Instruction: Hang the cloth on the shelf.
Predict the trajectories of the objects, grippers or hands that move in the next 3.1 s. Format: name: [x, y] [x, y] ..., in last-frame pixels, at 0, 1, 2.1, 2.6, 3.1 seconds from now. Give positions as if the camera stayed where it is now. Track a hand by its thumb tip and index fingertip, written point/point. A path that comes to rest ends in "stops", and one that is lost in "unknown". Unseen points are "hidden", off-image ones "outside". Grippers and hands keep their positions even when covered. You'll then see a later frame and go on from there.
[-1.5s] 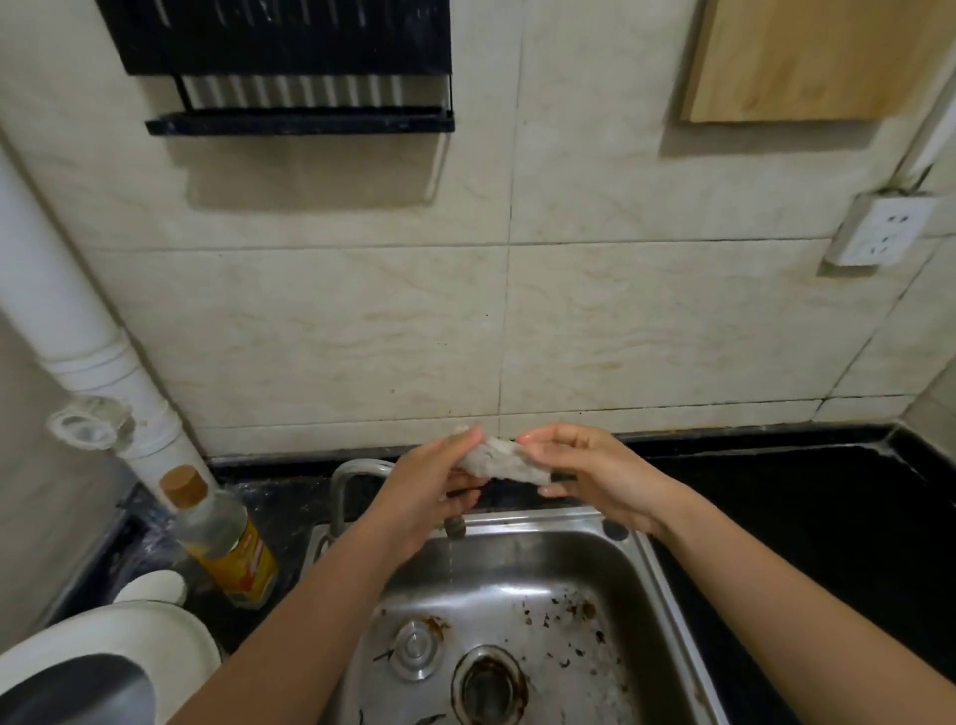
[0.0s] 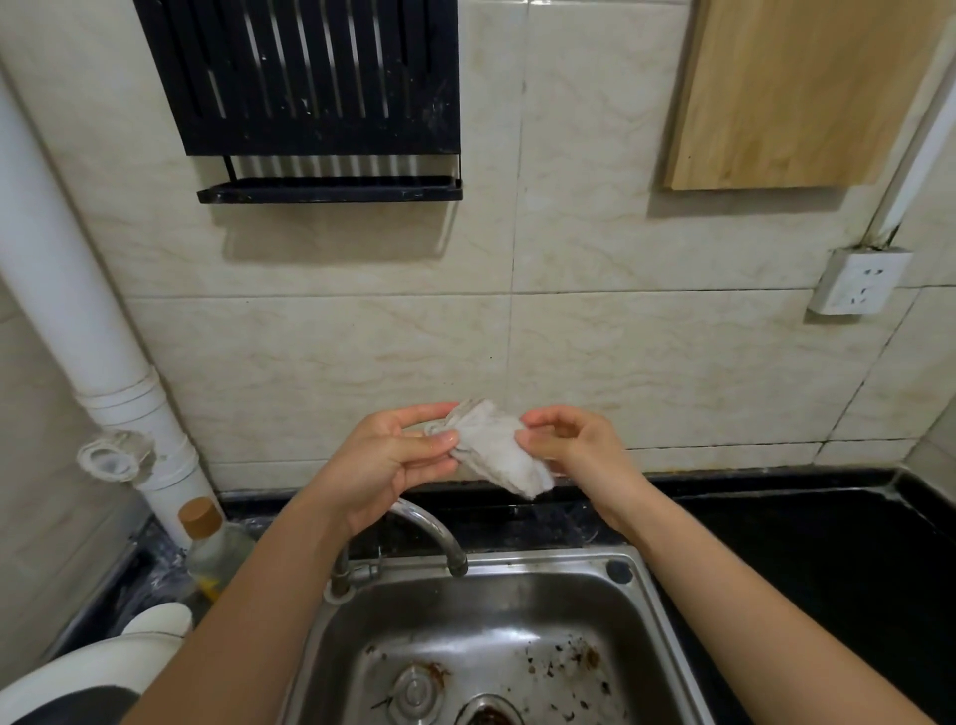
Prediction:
stained white cloth: [494, 445] [493, 449] [385, 279] [334, 165] [348, 183]
left hand: [459, 440]/[464, 411] [451, 449]/[447, 406] [275, 237]/[263, 247] [235, 139]/[221, 139] [298, 183]/[291, 184]
right hand: [515, 438]/[516, 429] [531, 429]/[525, 432] [466, 228]/[479, 239] [420, 166]/[433, 127] [399, 220]/[410, 176]

